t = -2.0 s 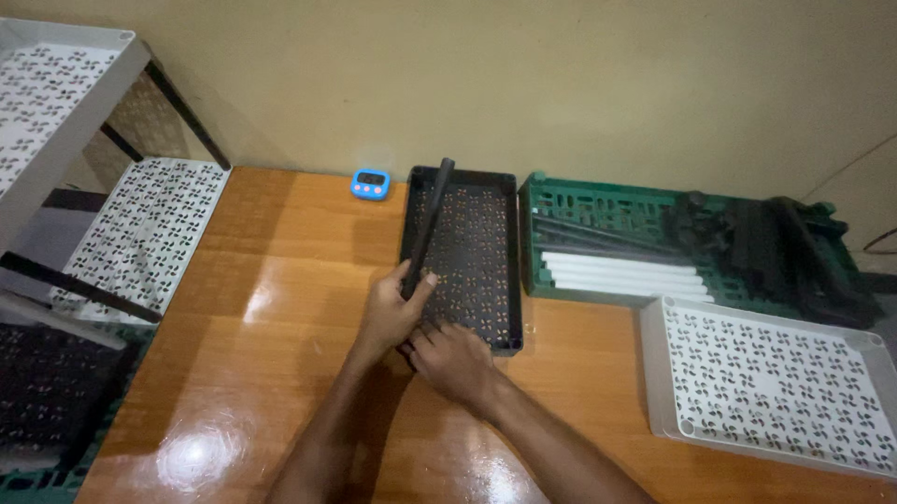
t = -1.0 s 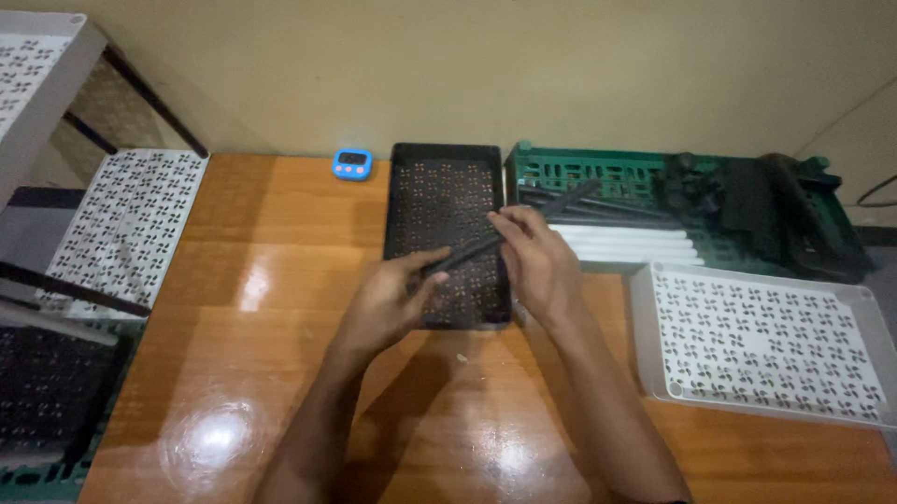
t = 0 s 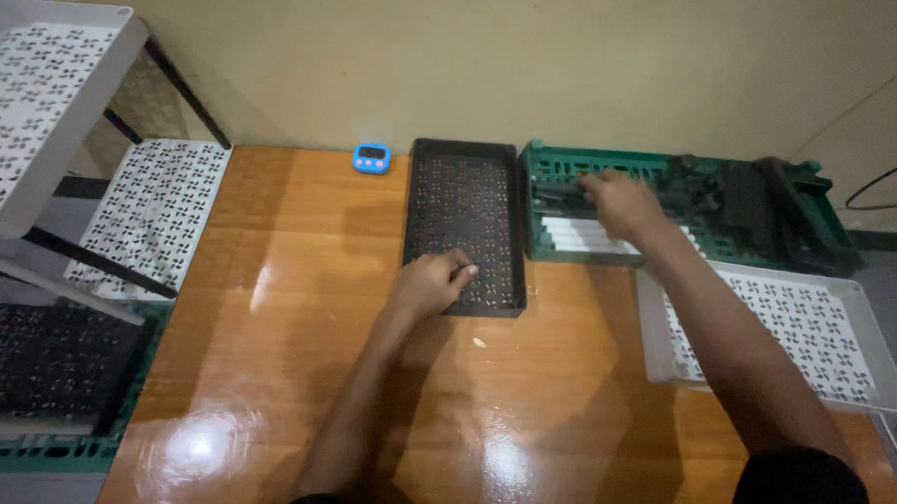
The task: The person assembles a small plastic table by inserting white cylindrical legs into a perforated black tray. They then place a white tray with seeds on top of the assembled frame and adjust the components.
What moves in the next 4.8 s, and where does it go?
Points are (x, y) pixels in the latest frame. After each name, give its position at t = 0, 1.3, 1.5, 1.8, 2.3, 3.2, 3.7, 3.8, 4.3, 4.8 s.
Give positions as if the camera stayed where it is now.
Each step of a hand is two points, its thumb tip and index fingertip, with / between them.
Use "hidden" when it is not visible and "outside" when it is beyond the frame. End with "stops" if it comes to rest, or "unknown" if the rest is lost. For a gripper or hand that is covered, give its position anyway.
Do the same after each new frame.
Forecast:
black plastic rod: (610, 195) (606, 196) (607, 188) (605, 187) (603, 186) (610, 178) (619, 168) (617, 169) (628, 173) (607, 163)
right hand: (596, 196)/(580, 178) (555, 210)/(563, 179) (559, 212)/(558, 184) (564, 200)/(564, 189) (607, 191)/(594, 177) (638, 176)/(643, 149) (672, 184)/(667, 173) (679, 183)/(669, 167) (685, 185)/(697, 169) (609, 173)/(603, 155)

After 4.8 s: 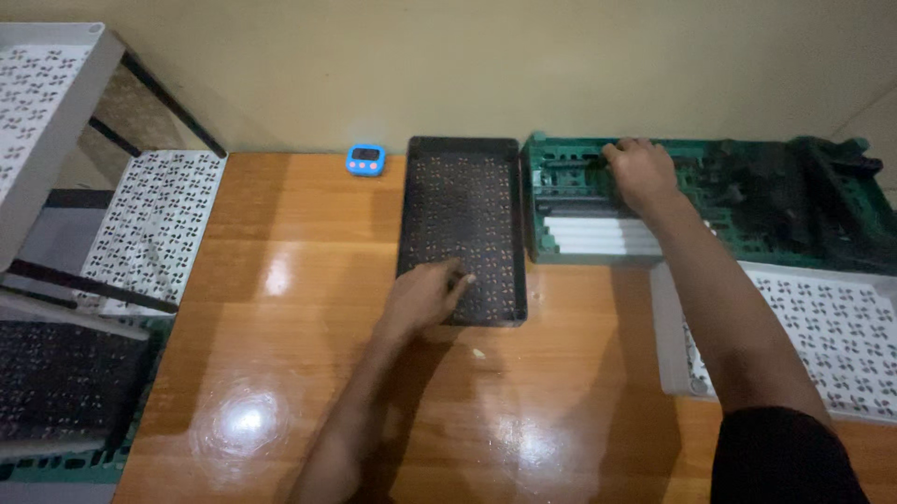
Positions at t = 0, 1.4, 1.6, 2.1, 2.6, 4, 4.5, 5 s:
black perforated tray: (462, 228) (462, 228) (462, 228) (469, 231) (454, 249) (459, 346) (457, 349) (461, 356)
bunch of black rods: (603, 206) (612, 197) (615, 177) (630, 171) stops
left hand: (471, 278)/(461, 275) (471, 279)/(460, 278) (470, 279)/(461, 281) (472, 274)/(462, 253) (476, 311)/(458, 271) (428, 360)/(411, 313) (409, 363)/(414, 331) (358, 384)/(342, 354)
right hand: (619, 167)/(613, 149) (590, 212)/(579, 174) (609, 214)/(584, 166) (534, 314)/(529, 271) (599, 346)/(607, 300) (497, 327)/(483, 279) (503, 317)/(496, 278) (566, 360)/(573, 322)

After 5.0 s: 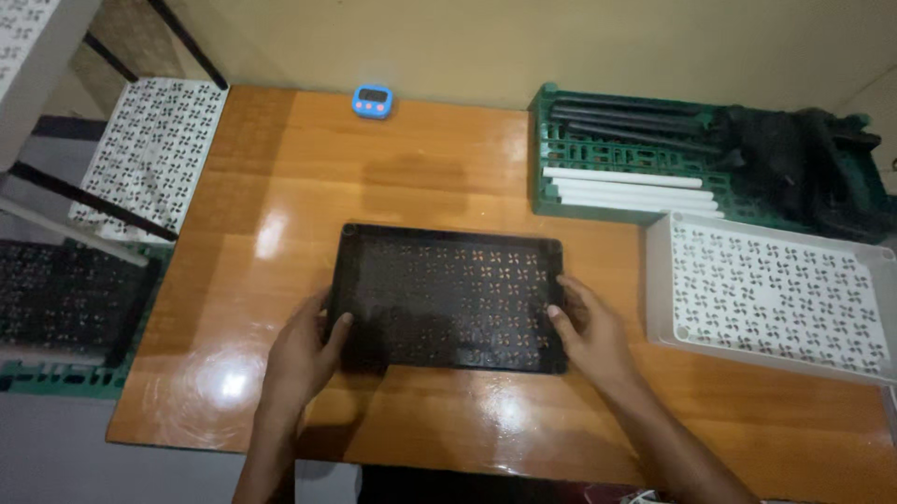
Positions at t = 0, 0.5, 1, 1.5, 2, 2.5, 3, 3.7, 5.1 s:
black perforated tray: (448, 298) (551, 286) (793, 279) (795, 289) (803, 283) (831, 290) (834, 290) (819, 291) (814, 295)
left hand: (346, 318)/(331, 290) (406, 336)/(403, 278) (669, 353)/(703, 295) (682, 346)/(703, 312) (656, 343)/(699, 292) (680, 342)/(665, 272) (667, 346)/(660, 278) (672, 347)/(660, 279) (488, 281)/(479, 243)
right hand: (550, 307)/(561, 272) (667, 312)/(681, 274) outside (889, 296)/outside outside (696, 342)/(725, 337) (700, 335)/(731, 337) (699, 350)/(725, 345) (501, 283)/(508, 255)

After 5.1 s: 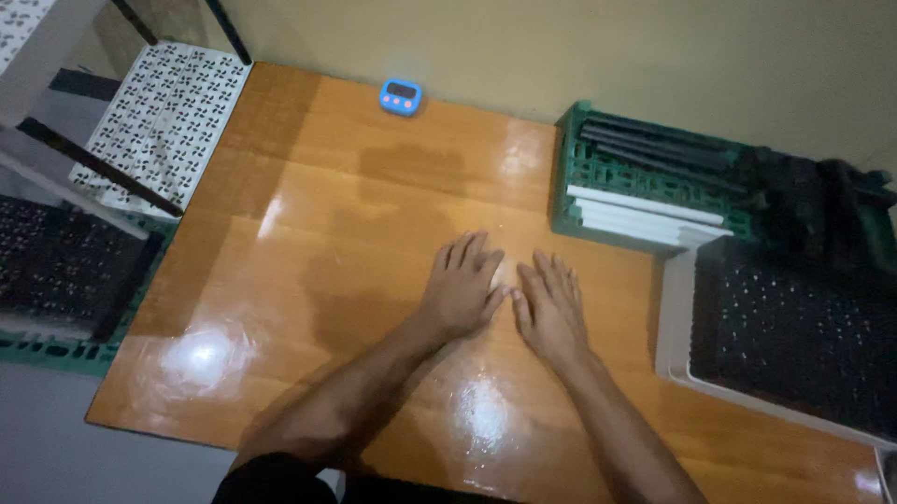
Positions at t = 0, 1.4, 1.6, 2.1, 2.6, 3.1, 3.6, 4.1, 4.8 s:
white and black two-tier rack: (49, 231) (49, 231) (49, 231) (49, 231) (49, 231) outside outside (8, 235) (377, 189)
left hand: (502, 291)/(497, 252) (494, 292)/(497, 265) (467, 281)/(471, 260) (165, 298)/(151, 275) outside outside outside (97, 290)/(146, 237) (449, 250)/(447, 200)
right hand: (515, 295)/(524, 267) (516, 298)/(519, 265) (503, 299)/(501, 272) (366, 284)/(354, 258) (220, 293)/(195, 258) (180, 293)/(147, 259) (210, 306)/(177, 279) (279, 357)/(248, 325) (433, 324)/(433, 314)

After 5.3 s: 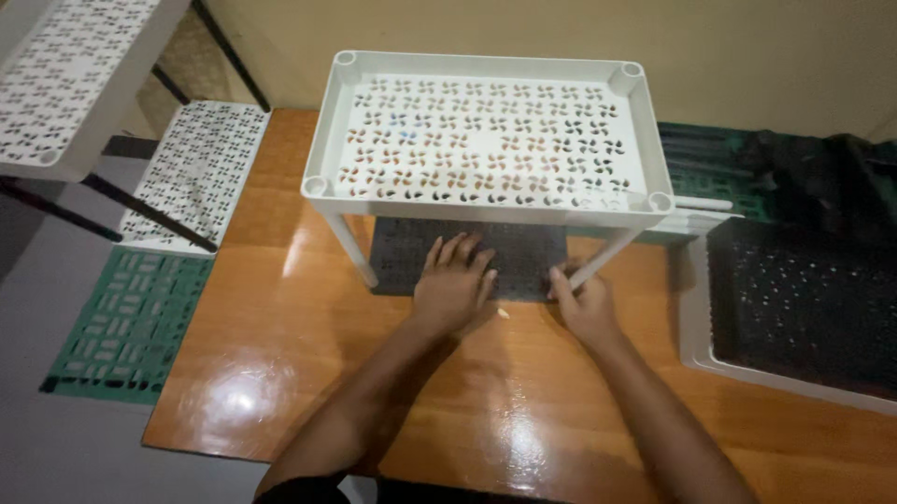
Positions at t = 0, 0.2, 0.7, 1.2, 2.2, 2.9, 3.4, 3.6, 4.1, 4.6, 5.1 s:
white and black two-tier rack: (481, 182) (478, 185) (478, 195) (474, 196) (463, 193) (464, 182) stops
left hand: (493, 276)/(487, 252) (491, 281)/(488, 256) (487, 284)/(486, 266) (487, 285)/(486, 267) (572, 269)/(611, 205) (667, 215)/(635, 191) (679, 202)/(643, 202) (676, 197)/(639, 203) (677, 198)/(632, 205) (684, 204)/(639, 207) (699, 181)/(644, 194)
right hand: (555, 275)/(555, 280) (557, 283)/(559, 290) (547, 291)/(555, 284) (547, 291)/(555, 285) (553, 284)/(553, 283) (632, 232)/(597, 225) (631, 253)/(596, 247) (648, 240)/(612, 249) (641, 249)/(597, 258) (646, 238)/(596, 242) (655, 232)/(607, 251)

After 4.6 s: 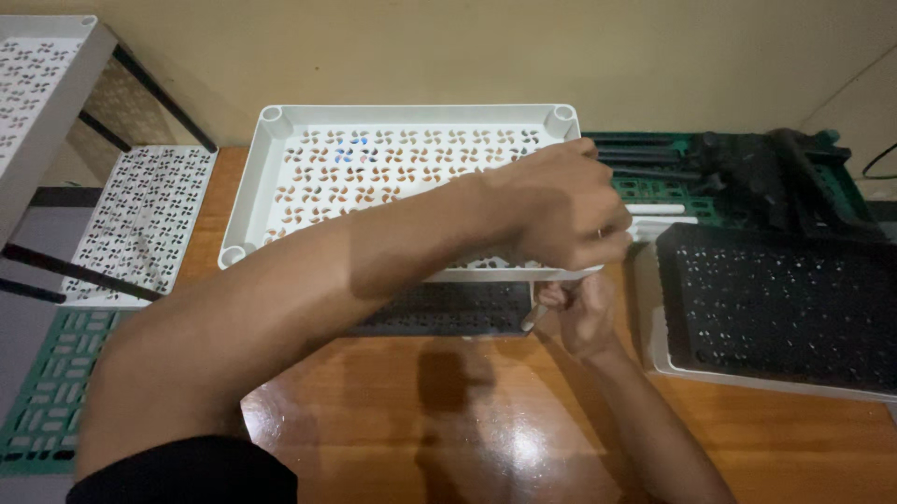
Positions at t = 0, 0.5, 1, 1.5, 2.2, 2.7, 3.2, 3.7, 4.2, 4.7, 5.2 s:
white and black two-tier rack: (421, 224) (418, 223) (420, 220) (429, 210) (402, 243) (505, 250) (532, 229) (559, 237) (545, 242) (543, 231) (538, 232)
left hand: (618, 242)/(579, 245) (630, 218)/(583, 231) (615, 231)/(579, 225) (380, 214)/(354, 198) (274, 402)/(257, 396) (399, 386)/(397, 382) (419, 339)/(419, 345) (447, 334)/(442, 327) (448, 343)/(464, 325) (458, 362)/(441, 297) (433, 293)/(441, 255)
right hand: (596, 268)/(550, 272) (601, 264)/(562, 282) (604, 287)/(564, 296) (539, 290)/(542, 279) (570, 243)/(572, 234) (621, 146)/(634, 124) (483, 369)/(470, 309) (463, 354)/(465, 328) (465, 374)/(464, 351) (470, 371)/(469, 354) (460, 372)/(469, 354)

